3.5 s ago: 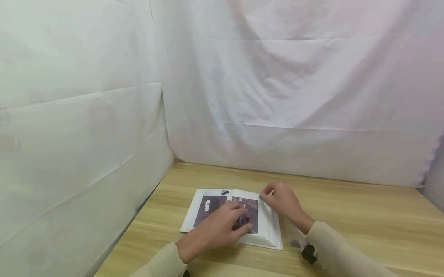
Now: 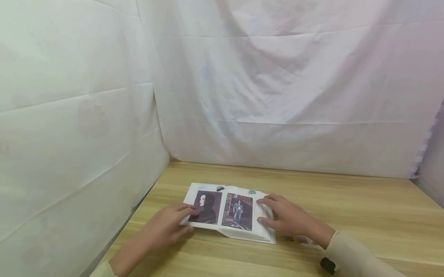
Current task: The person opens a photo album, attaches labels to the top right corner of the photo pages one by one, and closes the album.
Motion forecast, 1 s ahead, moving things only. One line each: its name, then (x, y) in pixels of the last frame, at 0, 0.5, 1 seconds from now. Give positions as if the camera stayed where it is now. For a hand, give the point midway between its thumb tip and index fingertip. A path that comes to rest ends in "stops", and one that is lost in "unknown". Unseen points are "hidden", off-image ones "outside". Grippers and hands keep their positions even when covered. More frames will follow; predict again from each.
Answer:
left hand: (195, 223) (199, 214) (207, 210)

